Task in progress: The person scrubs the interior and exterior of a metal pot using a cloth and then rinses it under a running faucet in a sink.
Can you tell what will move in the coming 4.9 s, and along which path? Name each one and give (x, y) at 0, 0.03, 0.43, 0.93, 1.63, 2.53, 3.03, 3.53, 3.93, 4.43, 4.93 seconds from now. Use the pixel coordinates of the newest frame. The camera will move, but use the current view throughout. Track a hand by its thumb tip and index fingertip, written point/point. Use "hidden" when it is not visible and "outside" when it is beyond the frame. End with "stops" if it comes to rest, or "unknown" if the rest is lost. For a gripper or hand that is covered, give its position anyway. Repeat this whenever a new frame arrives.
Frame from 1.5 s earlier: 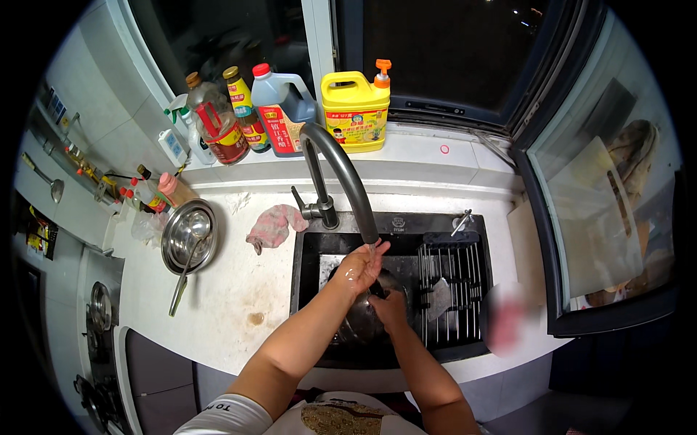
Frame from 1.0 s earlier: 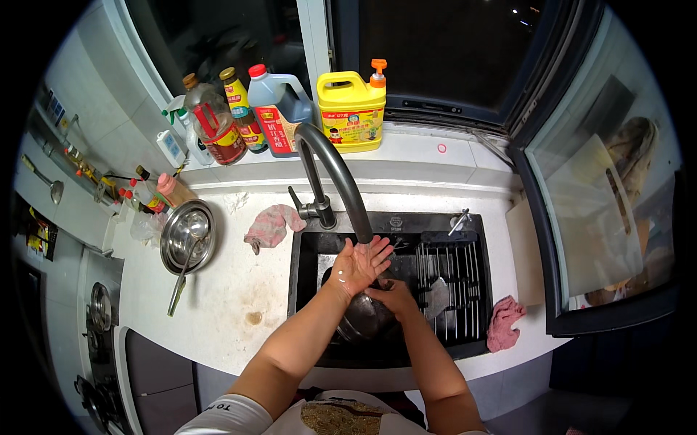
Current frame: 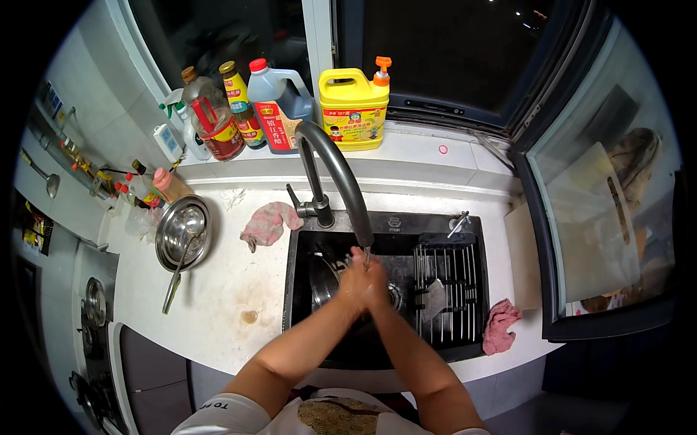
stainless steel pot: (332, 285) (332, 285) (332, 285) (332, 285) (332, 285) (332, 285) (332, 285) (332, 285) (340, 287) (343, 292) (352, 295)
left hand: (358, 256)/(373, 257) (358, 255)/(374, 258) (353, 262)/(365, 261) (368, 261)/(380, 261) (344, 257)/(362, 258) (334, 253)/(364, 259) (368, 260)/(378, 264) (363, 246)/(367, 251) (360, 267)/(357, 265) (343, 282)/(341, 287) (350, 298)/(352, 296)
right hand: (354, 260)/(354, 249) (357, 259)/(357, 248) (350, 266)/(351, 255) (372, 255)/(372, 257) (359, 267)/(359, 260) (358, 276)/(365, 259) (363, 266)/(368, 255) (359, 268)/(361, 260) (372, 265)/(364, 270) (360, 283)/(363, 264) (372, 289)/(371, 271)

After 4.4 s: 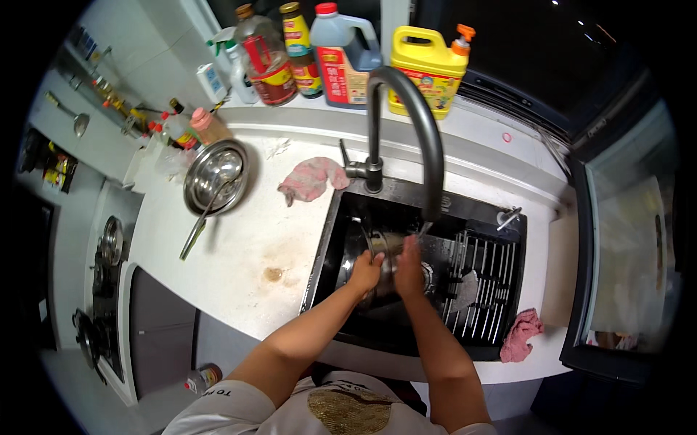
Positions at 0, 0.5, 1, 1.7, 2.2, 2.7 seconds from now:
stainless steel pot: (377, 265) (387, 270) stops
left hand: (378, 254)/(375, 259) (383, 273)/(385, 271) (381, 269)/(383, 271) (383, 268)/(386, 270) (381, 266)/(379, 270) (369, 256)/(364, 259)
right hand: (396, 259)/(403, 239) (407, 267)/(409, 248) (394, 278)/(394, 263) (392, 281)/(393, 279) (400, 261)/(399, 258) (394, 273)/(391, 269)

